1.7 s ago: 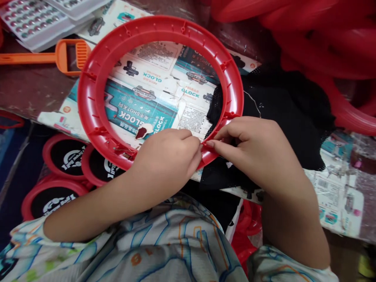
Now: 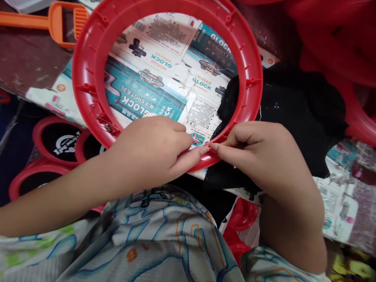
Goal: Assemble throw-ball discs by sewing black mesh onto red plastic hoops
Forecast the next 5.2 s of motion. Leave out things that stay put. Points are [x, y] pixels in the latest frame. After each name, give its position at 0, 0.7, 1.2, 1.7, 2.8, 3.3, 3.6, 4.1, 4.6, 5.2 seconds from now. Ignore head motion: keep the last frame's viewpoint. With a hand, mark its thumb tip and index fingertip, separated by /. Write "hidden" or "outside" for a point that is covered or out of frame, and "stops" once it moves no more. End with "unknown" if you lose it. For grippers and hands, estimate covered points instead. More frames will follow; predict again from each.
red plastic hoop: [167, 79] [166, 81] [164, 83] [165, 84] [157, 85] [156, 85] [157, 86] [157, 87] [158, 84] [160, 87]
left hand: [201, 146]/[179, 154] [201, 141]/[190, 153] [200, 144]/[187, 153] [190, 151]/[177, 158] [189, 151]/[171, 157] [199, 145]/[186, 157] [199, 142]/[192, 151] [191, 144]/[182, 154] [192, 147]/[175, 153] [191, 146]/[182, 156]
right hand: [220, 142]/[229, 158] [218, 142]/[228, 157] [227, 141]/[227, 150] [224, 139]/[223, 145] [218, 138]/[218, 141] [218, 137]/[218, 142] [220, 135]/[225, 142] [222, 136]/[223, 140] [216, 135]/[220, 146] [226, 134]/[225, 139]

